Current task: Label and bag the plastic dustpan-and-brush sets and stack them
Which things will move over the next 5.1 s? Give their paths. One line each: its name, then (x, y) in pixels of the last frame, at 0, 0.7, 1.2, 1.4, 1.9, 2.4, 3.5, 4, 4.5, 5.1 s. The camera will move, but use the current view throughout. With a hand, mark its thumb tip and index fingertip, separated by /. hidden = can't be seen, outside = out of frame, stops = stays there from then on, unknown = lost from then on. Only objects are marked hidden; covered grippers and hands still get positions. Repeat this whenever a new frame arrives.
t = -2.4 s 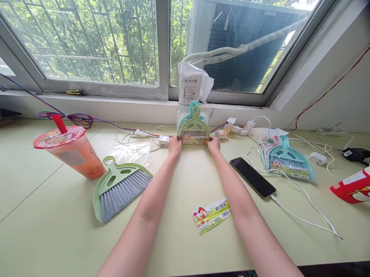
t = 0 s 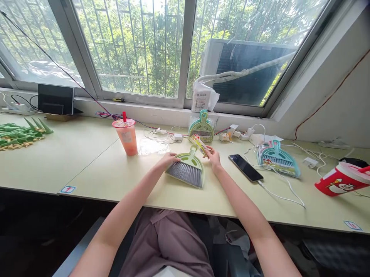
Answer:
green dustpan-and-brush set: (187, 168) (192, 153) (192, 153) (192, 152) (193, 151) (192, 151) (192, 146) (196, 146) (197, 146) (199, 147)
colorful label card: (199, 145) (200, 156) (192, 161) (193, 158) (193, 158) (193, 160) (193, 150) (198, 152) (200, 153) (201, 152)
left hand: (182, 161)/(181, 158) (187, 145)/(188, 146) (187, 144)/(189, 145) (192, 154)/(190, 146) (192, 154)/(191, 146) (192, 151)/(191, 146) (190, 153)/(187, 142) (192, 153)/(191, 144) (192, 152)/(191, 147) (164, 150)/(166, 147)
right hand: (204, 149)/(206, 148) (201, 152)/(203, 151) (200, 155)/(201, 156) stops

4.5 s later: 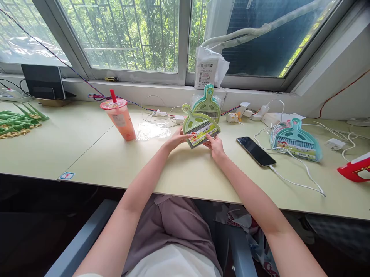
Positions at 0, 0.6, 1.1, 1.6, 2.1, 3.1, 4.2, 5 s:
green dustpan-and-brush set: (200, 128) (202, 129) (198, 132) (202, 130) (196, 138) (194, 135) (200, 128) (204, 125)
colorful label card: (202, 135) (204, 134) (201, 137) (205, 135) (200, 142) (196, 139) (203, 134) (207, 131)
clear plastic bag: (153, 130) (153, 130) (153, 140) (161, 138) (160, 140) (176, 126) (191, 122) (203, 120)
left hand: (192, 134)/(192, 128) (163, 132)/(165, 130) (167, 131)/(165, 131) (179, 145)/(178, 146) (169, 135)/(169, 136) (179, 126)/(180, 127) (191, 135)/(192, 135) (197, 133)/(199, 130)

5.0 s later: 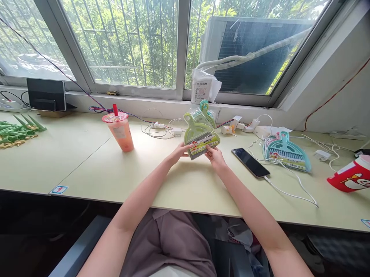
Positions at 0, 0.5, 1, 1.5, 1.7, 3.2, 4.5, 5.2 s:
green dustpan-and-brush set: (201, 138) (199, 140) (202, 139) (200, 135) (198, 135) (203, 136) (191, 140) (194, 144)
colorful label card: (203, 143) (202, 146) (205, 144) (202, 143) (200, 141) (205, 143) (192, 144) (195, 150)
clear plastic bag: (199, 134) (199, 136) (202, 136) (200, 134) (198, 133) (203, 135) (191, 139) (194, 143)
left hand: (194, 145)/(196, 142) (196, 147)/(196, 144) (198, 148)/(200, 147) (194, 145)/(195, 142) (194, 144)/(194, 141) (200, 149)/(201, 146) (183, 146)/(185, 143) (188, 155)/(188, 150)

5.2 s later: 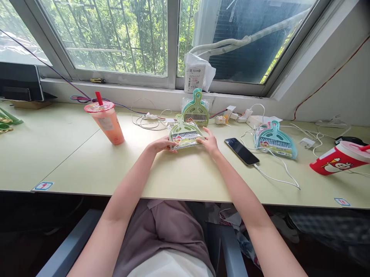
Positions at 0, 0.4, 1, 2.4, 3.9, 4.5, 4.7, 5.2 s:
green dustpan-and-brush set: (186, 135) (194, 129) (193, 127) (195, 114) stops
colorful label card: (187, 141) (193, 134) (190, 135) (192, 120) (193, 124) stops
clear plastic bag: (186, 133) (194, 128) (193, 125) (195, 113) stops
teal dustpan: (276, 141) (276, 141) (276, 141) (276, 141) hidden (272, 96) (237, 91) (172, 129)
teal brush with blue bristles: (276, 142) (276, 142) (276, 142) (276, 142) hidden (272, 98) (237, 93) (173, 130)
colorful label card: (276, 150) (276, 150) (276, 150) (276, 150) hidden (272, 109) (239, 103) (175, 138)
clear plastic bag: (276, 139) (276, 139) (276, 139) (276, 139) hidden (275, 94) (239, 88) (172, 128)
left hand: (181, 146)/(181, 141) (184, 146)/(177, 124) (179, 134)/(180, 134) (188, 124)/(183, 115) (163, 138)/(169, 140) (165, 139)/(171, 142) (167, 138)/(170, 139) (166, 130)/(164, 127)
right hand: (196, 140)/(201, 130) (202, 138)/(206, 136) (202, 136)/(204, 135) (203, 125)/(211, 117) unknown

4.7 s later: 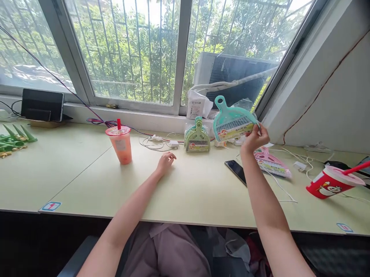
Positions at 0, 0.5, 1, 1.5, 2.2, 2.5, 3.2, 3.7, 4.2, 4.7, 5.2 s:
teal dustpan: (233, 122) (178, 150) (177, 149) (179, 153) (179, 157) (186, 151) (186, 150) (177, 147) (179, 145) (199, 156) (197, 156)
teal brush with blue bristles: (234, 123) (179, 151) (178, 150) (179, 154) (180, 157) (187, 152) (186, 151) (179, 150) (181, 149) (201, 155) (201, 155)
colorful label card: (236, 131) (180, 158) (180, 157) (183, 160) (185, 160) (190, 157) (189, 156) (199, 167) (208, 165) (218, 166) (218, 166)
clear plastic bag: (235, 120) (178, 149) (177, 148) (178, 152) (152, 141) (153, 143) (156, 144) (152, 144) stops
left hand: (173, 158)/(176, 160) (174, 152)/(171, 148) (173, 151)/(167, 146) (168, 147)/(172, 150) (142, 145)/(143, 149) (149, 149)/(135, 148) (168, 148)/(164, 141) (168, 145)/(168, 144) (170, 149)/(167, 142) (190, 169)/(191, 159) (188, 170)/(189, 158)
right hand: (257, 126)/(257, 122) (193, 155)/(194, 148) (183, 161)/(181, 163) (184, 158)/(187, 157) (187, 158)/(189, 155) (194, 155)/(195, 154) (193, 155)/(195, 154) (201, 163)/(200, 156) (216, 163)/(213, 164) (196, 157)/(202, 153) (194, 157)/(198, 151)

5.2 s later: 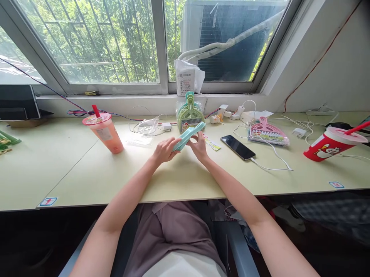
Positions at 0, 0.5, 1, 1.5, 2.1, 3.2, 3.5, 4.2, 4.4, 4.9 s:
teal dustpan: (188, 136) (164, 136) (167, 149) (167, 149) (167, 149) (165, 143) (166, 146) (170, 153) (178, 156) (181, 159)
teal brush with blue bristles: (191, 135) (198, 139) (206, 151) (206, 151) (206, 151) (203, 154) (198, 151) (181, 156) (180, 158) (179, 159)
small orange-and-white packet: (214, 119) (214, 119) (214, 119) (213, 118) (226, 119) (225, 124) stops
left hand: (179, 152)/(180, 140) (151, 133)/(152, 132) (155, 134)/(158, 134) (142, 132)/(145, 131) (150, 133)/(154, 133) (155, 138)/(154, 136) unknown
right hand: (185, 138)/(190, 131) (200, 128)/(199, 128) (212, 126)/(213, 126) (218, 122)/(215, 116) (225, 121)/(223, 123) (202, 147)/(203, 146) (199, 142)/(201, 143) (182, 141)/(180, 142) (181, 143)/(180, 137) (178, 147)/(180, 149)

